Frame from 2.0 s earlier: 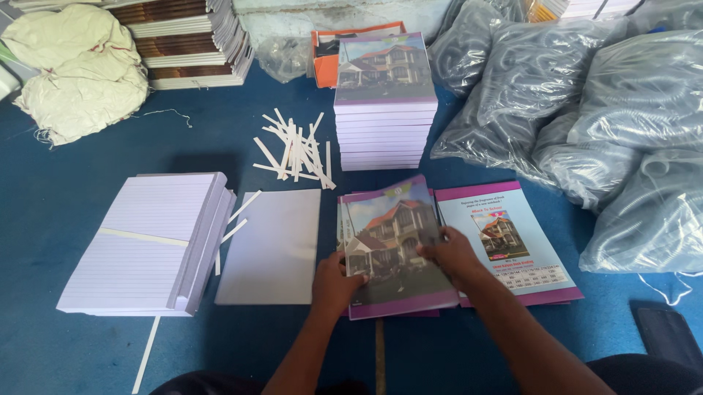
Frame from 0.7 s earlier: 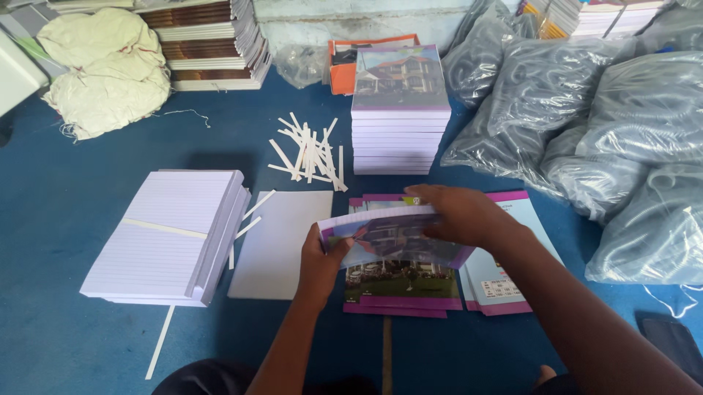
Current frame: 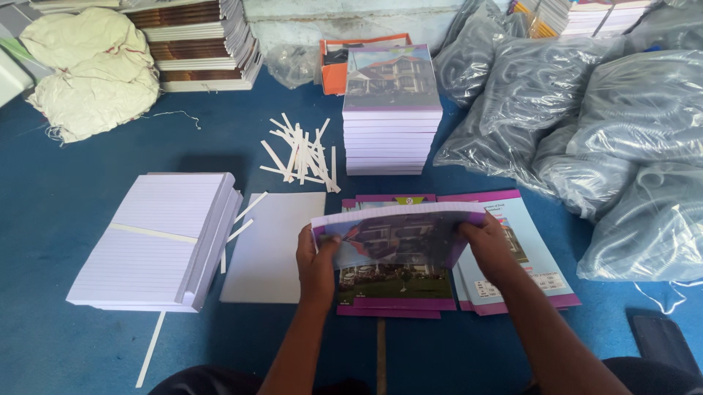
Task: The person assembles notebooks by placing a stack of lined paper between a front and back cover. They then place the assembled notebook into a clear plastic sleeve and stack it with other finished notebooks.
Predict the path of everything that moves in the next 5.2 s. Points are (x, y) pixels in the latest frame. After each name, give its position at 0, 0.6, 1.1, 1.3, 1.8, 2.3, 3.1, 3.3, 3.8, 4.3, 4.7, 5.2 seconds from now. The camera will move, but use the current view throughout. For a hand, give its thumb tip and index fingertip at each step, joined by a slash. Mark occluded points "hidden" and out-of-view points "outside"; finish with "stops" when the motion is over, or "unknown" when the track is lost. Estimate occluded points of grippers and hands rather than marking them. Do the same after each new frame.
notebook with purple house-picture cover: (398, 236) (395, 234) (397, 234) (397, 231) (397, 232) (392, 236) (385, 241) (384, 243) (403, 214) (408, 201) (417, 204) (414, 212)
left hand: (336, 238)/(332, 224) (334, 238)/(329, 220) (332, 239)/(336, 230) (331, 237)/(335, 227) (333, 238)/(335, 229) (331, 241)/(335, 235) (328, 237)/(332, 235) (328, 236)/(334, 233) (325, 232)/(300, 218) (379, 216)/(367, 200) (382, 213)/(371, 201) (381, 222)/(365, 207)
right hand: (460, 227)/(452, 214) (460, 226)/(455, 214) (455, 228)/(450, 217) (457, 227)/(452, 218) (454, 229)/(447, 219) (452, 211)/(468, 163) (384, 233)/(379, 207) (389, 236)/(387, 226) (413, 209)/(404, 195) (440, 208)/(433, 199) (441, 216)/(438, 216) (434, 225)/(442, 209)

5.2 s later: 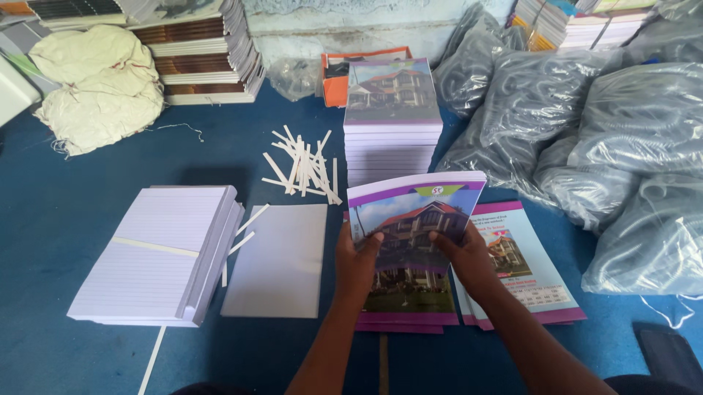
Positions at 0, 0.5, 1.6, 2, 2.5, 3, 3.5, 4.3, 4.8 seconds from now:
notebook with purple house-picture cover: (413, 223) (409, 223) (406, 221) (405, 221) (405, 220) (394, 208) (401, 186) (401, 99) (394, 75)
left hand: (380, 233)/(364, 218) (371, 237)/(357, 228) (365, 250)/(342, 235) (360, 253)/(344, 240) (359, 254)/(352, 246) (357, 251)/(346, 251) (358, 226)/(354, 226) (356, 125)/(354, 131) (354, 99)/(352, 104)
right hand: (433, 235)/(441, 220) (431, 238)/(439, 224) (427, 251)/(437, 236) (431, 255)/(437, 242) (435, 260)/(438, 242) (437, 258)/(436, 246) (453, 239)/(442, 224) (456, 138)/(449, 132) (442, 108)/(442, 110)

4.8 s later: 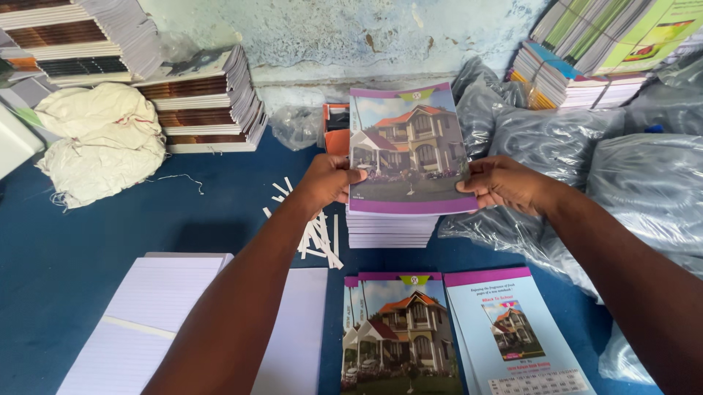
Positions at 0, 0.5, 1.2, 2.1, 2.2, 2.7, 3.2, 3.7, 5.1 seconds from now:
left hand: (364, 173)/(362, 175) (363, 162)/(361, 164) (361, 164)/(361, 163) (361, 165)/(359, 168) (361, 165)/(359, 167) (360, 164)/(359, 167) (361, 163)/(360, 168) (359, 167)/(348, 163) (339, 153)/(341, 179)
right hand: (459, 185)/(459, 184) (446, 172)/(441, 172) (439, 173)/(433, 174) (438, 176)/(440, 177) (437, 177)/(441, 177) (438, 178)/(443, 180) (436, 179)/(443, 183) (437, 179)/(444, 182) (444, 159)/(459, 183)

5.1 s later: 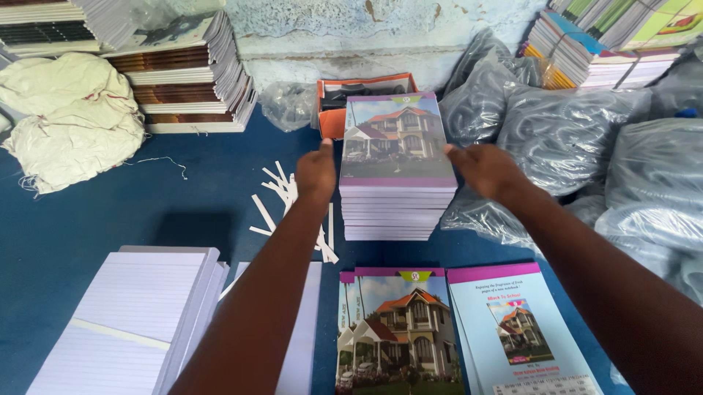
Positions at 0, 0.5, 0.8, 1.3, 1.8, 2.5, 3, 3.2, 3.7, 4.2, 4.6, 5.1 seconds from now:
narrow white paper strip: (121, 335) (121, 335) (121, 335) (121, 335) (121, 335) (121, 335) (121, 335) (121, 335) (121, 335) (111, 336) (119, 337) (220, 281)
left hand: (329, 141)/(333, 170) (311, 202)/(321, 226) (324, 233)/(333, 254) (345, 315)/(358, 320) (371, 394)/(369, 377) outside outside outside/(327, 382) (219, 391)/(193, 354) outside/(164, 352) (192, 394)/(169, 345) (257, 360)/(249, 312)
right hand: (449, 149)/(465, 176) (478, 178)/(486, 206) (480, 210)/(482, 229) (457, 284)/(457, 287) (438, 358)/(434, 350) outside/(417, 383) outside/(411, 390) outside/(411, 393) stops

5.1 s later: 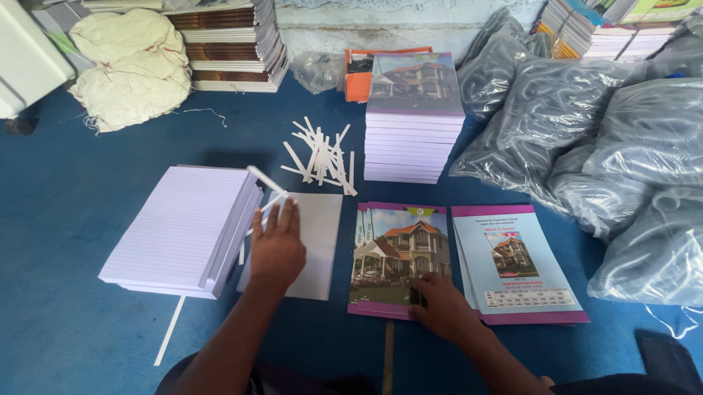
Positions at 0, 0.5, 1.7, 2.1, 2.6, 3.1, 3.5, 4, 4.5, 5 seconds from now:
narrow white paper strip: (269, 182) (336, 171) (354, 196) stops
left hand: (296, 241)/(292, 204) (330, 223)/(340, 192) (349, 228)/(355, 204) (354, 236)/(361, 214) (354, 232)/(358, 211) (351, 230)/(353, 211) (354, 232)/(361, 209) (349, 224)/(353, 204) (351, 226)/(356, 208) (324, 244)/(327, 233)

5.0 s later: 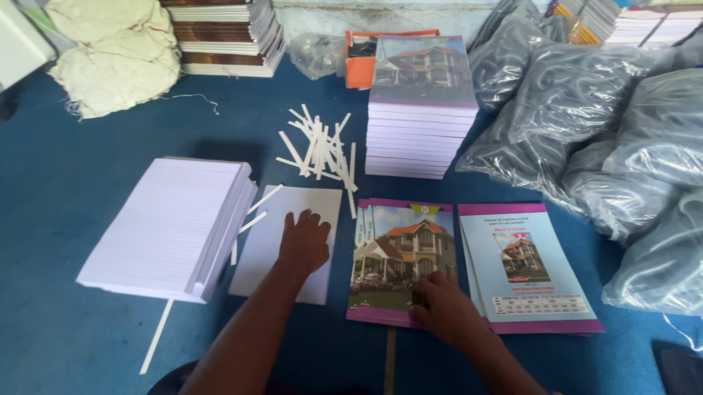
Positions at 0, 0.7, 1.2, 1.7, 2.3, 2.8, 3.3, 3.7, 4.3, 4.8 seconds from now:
left hand: (321, 243)/(324, 231) (223, 217)/(223, 204) (157, 241)/(156, 232) (146, 268)/(121, 262) (164, 273)/(172, 274) (153, 270)/(162, 272) (136, 258)/(155, 257) (148, 258)/(163, 262) (154, 260)/(138, 263) (149, 259)/(139, 252)
right hand: (415, 309)/(417, 288) (412, 304)/(416, 289) (413, 303)/(417, 289) (414, 304)/(417, 288) (380, 304)/(381, 288) (328, 282)/(329, 266) (269, 264)/(269, 254) (255, 268)/(255, 260) (225, 261)/(228, 261) (190, 229)/(200, 236)

